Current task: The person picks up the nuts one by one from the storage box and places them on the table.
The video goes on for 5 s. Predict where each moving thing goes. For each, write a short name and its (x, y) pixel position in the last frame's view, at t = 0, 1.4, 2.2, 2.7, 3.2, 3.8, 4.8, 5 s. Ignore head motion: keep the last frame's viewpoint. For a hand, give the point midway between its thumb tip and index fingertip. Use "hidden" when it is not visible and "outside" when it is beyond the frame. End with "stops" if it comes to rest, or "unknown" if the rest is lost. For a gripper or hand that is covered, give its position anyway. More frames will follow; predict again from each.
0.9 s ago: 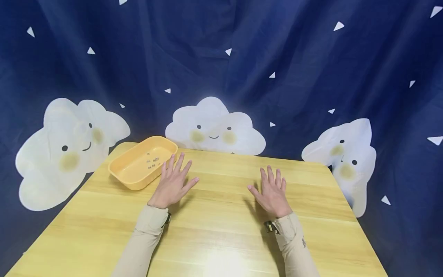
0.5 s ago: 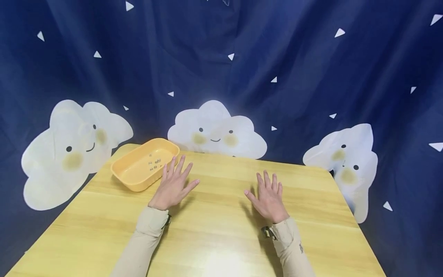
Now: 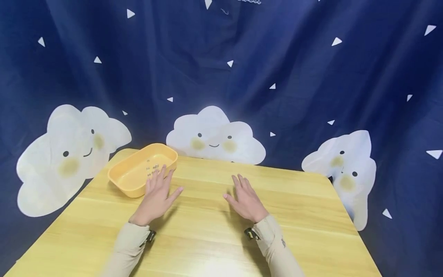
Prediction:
yellow plastic storage box: (143, 169) (144, 171) (143, 170) (143, 171) (144, 171) (155, 178) (158, 180) (161, 182)
left hand: (175, 179) (115, 182) (123, 186) (124, 186) (124, 188) (125, 194) (128, 185) (130, 185)
right hand: (229, 185) (187, 160) (175, 160) (172, 158) (172, 157) (185, 166) (189, 166) (193, 170)

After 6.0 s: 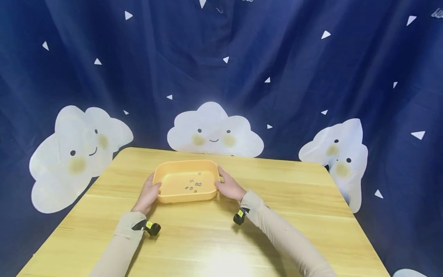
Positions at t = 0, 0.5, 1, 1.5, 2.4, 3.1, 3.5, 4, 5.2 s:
left hand: (155, 179) (164, 175) stops
right hand: (216, 173) (223, 178) (223, 178) (224, 178) (224, 177) (224, 178) (224, 178) (226, 171) (204, 163)

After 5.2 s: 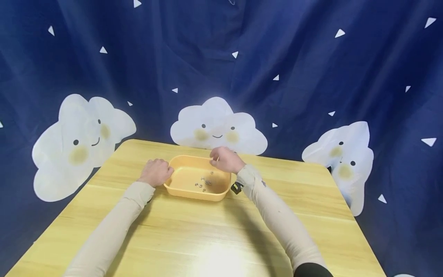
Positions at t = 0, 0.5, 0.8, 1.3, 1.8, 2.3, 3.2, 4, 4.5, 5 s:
right hand: (208, 160) (206, 166) (206, 169) (207, 168) (200, 173) (199, 180) (200, 181) (200, 176) (207, 176) (213, 174)

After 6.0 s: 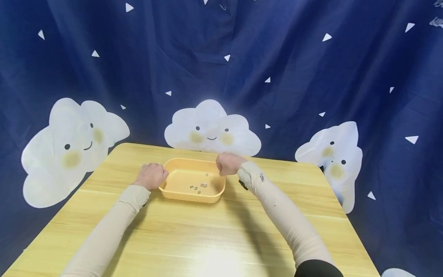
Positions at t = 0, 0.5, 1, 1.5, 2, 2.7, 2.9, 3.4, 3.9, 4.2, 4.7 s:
right hand: (222, 173) (228, 174) (233, 182) (229, 186) stops

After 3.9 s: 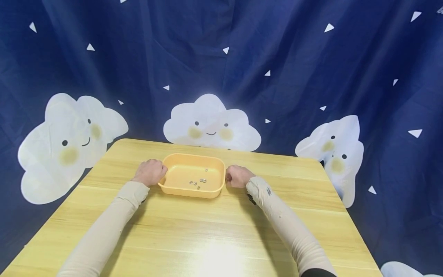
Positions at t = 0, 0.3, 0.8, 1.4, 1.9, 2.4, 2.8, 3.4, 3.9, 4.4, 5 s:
right hand: (228, 184) (228, 183) (230, 182) (238, 168) (223, 163) (211, 166) (202, 169) (195, 176) (193, 180) (190, 181) (187, 181)

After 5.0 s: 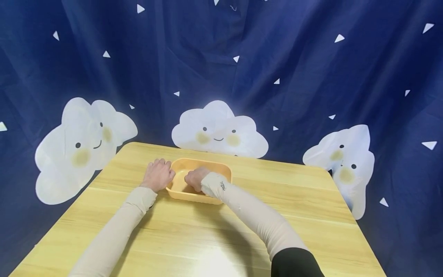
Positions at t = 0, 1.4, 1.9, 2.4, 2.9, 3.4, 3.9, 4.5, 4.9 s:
right hand: (194, 185) (203, 185) (209, 181) (216, 178) (224, 174) (229, 175) (233, 173) (242, 179) (243, 181)

